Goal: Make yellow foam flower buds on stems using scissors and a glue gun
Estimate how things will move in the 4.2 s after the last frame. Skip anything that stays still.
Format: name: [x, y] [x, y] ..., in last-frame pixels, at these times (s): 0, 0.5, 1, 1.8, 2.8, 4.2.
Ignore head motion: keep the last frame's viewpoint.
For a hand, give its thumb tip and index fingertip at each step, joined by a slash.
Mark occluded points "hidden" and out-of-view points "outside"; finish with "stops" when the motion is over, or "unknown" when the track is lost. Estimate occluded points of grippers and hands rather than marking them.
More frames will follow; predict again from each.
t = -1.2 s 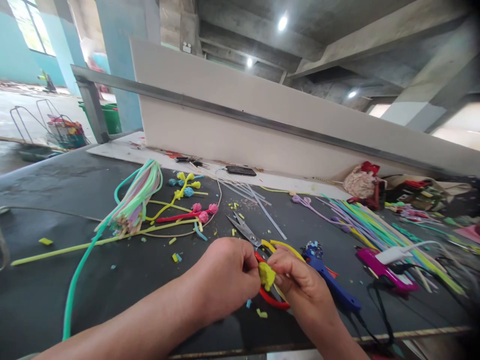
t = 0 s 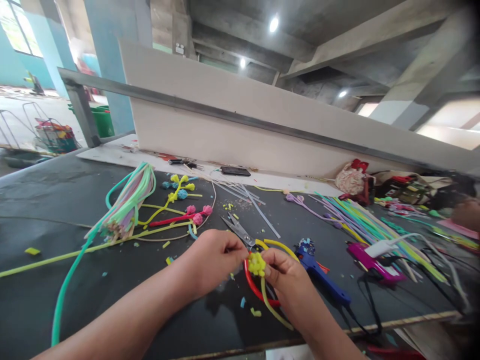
yellow foam flower bud on stem: [257, 265] [260, 249] [249, 231] [270, 258] [267, 244] [257, 240]
left hand: [243, 256]/[244, 267] [271, 264]/[268, 260] [256, 242]/[260, 247] [269, 261]/[265, 288] [271, 254]/[269, 269] [264, 252]/[266, 257]
right hand: [257, 266]/[259, 270] [264, 257]/[263, 261] [269, 248]/[272, 258] [276, 268]/[276, 253] [274, 254]/[272, 262] [295, 250]/[293, 251]

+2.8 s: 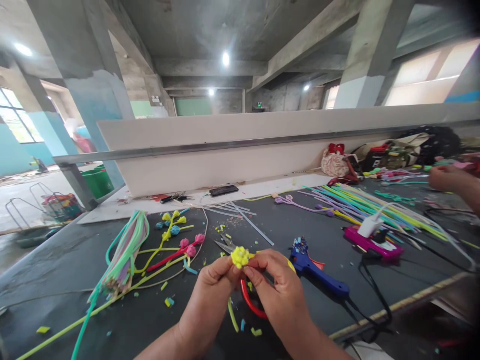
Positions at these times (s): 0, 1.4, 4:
yellow foam flower bud on stem: [241, 258] [229, 258] [232, 258]
left hand: [244, 267]/[246, 282] [234, 267]/[241, 271] [225, 263]/[220, 285]
right hand: [249, 266]/[249, 274] [264, 256]/[264, 258] unknown

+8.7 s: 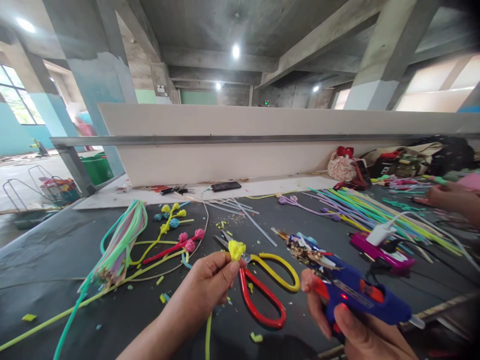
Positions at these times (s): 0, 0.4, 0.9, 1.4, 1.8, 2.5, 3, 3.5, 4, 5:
yellow foam flower bud on stem: [236, 250] [237, 251] [242, 260] [258, 282] [259, 288] [260, 289] [259, 292] [253, 270] [253, 275] [259, 298]
blue glue gun: [347, 285] [333, 255] [324, 263] [321, 266] stops
left hand: [241, 261]/[243, 273] [238, 259]/[244, 274] [243, 268]/[250, 287] [260, 293]/[257, 318] [263, 298]/[267, 320] [259, 300]/[263, 318] [259, 298]/[256, 321] [248, 278]/[245, 305] [250, 281]/[241, 313] [260, 313]/[241, 298]
right hand: [336, 295]/[310, 284] [320, 261]/[318, 265] [322, 265]/[329, 257] [263, 298]/[249, 279] [254, 303]/[248, 277] [257, 302]/[249, 272] [253, 301]/[244, 273] [252, 284]/[244, 266] [249, 287]/[245, 267] [252, 300]/[248, 315]

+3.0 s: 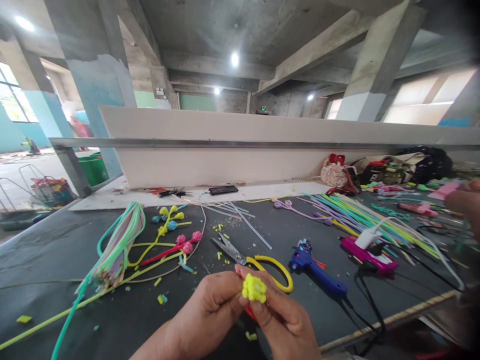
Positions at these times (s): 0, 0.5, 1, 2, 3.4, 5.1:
yellow foam flower bud on stem: [254, 290] [252, 268] [253, 273] [258, 294] [242, 266] [270, 236]
left hand: [254, 294]/[251, 317] [244, 276]/[242, 302] [246, 279]/[237, 309] [255, 309]/[237, 296] [243, 276]/[237, 274] [248, 334]/[253, 345]
right hand: [249, 298]/[241, 272] [248, 282]/[241, 266] [245, 286]/[241, 267] [248, 297]/[244, 311] [241, 276]/[234, 276] [262, 246]/[267, 246]

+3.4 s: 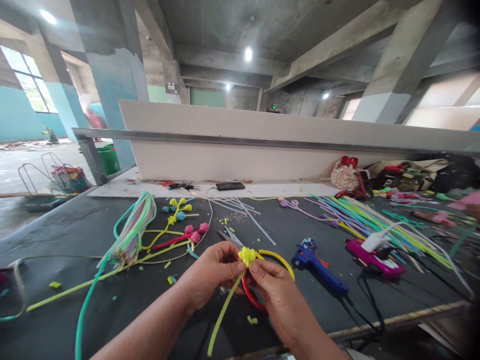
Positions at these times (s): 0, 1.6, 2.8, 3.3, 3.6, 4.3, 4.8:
yellow foam flower bud on stem: [247, 257] [275, 232] [179, 210] [177, 202] stops
left hand: [249, 264]/[243, 263] [251, 316]/[255, 326] unknown
right hand: [247, 265]/[240, 265] [268, 240]/[273, 240] [169, 210]/[171, 210] [173, 200]/[177, 199] [211, 222]/[211, 219] [236, 256]/[228, 243] [232, 257]/[226, 246]

